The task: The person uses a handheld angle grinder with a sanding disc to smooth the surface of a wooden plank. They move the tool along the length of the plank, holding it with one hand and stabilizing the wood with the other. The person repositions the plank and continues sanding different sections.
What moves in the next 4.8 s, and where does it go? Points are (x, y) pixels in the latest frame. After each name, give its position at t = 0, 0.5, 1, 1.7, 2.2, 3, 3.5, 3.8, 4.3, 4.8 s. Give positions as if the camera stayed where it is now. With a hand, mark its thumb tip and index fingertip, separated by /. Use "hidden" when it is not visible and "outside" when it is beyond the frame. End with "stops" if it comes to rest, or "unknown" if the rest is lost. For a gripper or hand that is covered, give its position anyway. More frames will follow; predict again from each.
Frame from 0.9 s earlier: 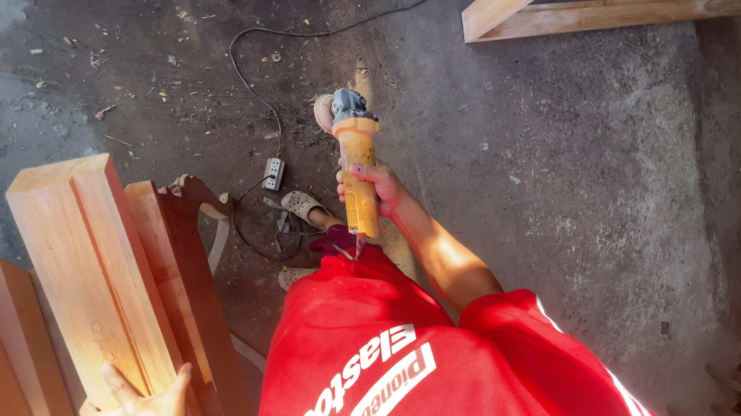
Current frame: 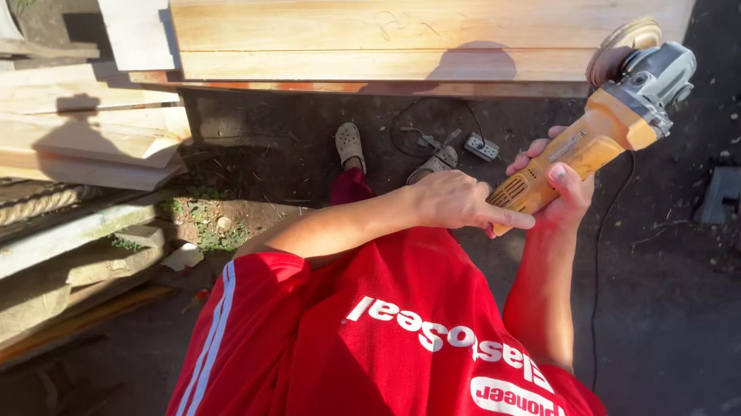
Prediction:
yellow and gray angle grinder: (593, 139) (578, 106) (495, 134) (494, 125) (504, 127) (497, 118) (525, 115) (484, 117) (537, 125) (573, 148)
long light wooden plank: (428, 37) (428, 37) outside outside outside outside outside outside (582, 3) (593, 4)
left hand: (489, 225)/(530, 228) (486, 212)/(520, 193) (413, 6)/outside outside outside outside outside unknown
right hand: (554, 174)/(559, 135) (534, 147)/(542, 115) (473, 177)/(479, 154) (474, 167)/(481, 143) (482, 168)/(488, 145) (474, 160)/(480, 134) (495, 152)/(499, 135) (461, 157)/(468, 132) (512, 154)/(518, 137) (545, 184)/(548, 163)

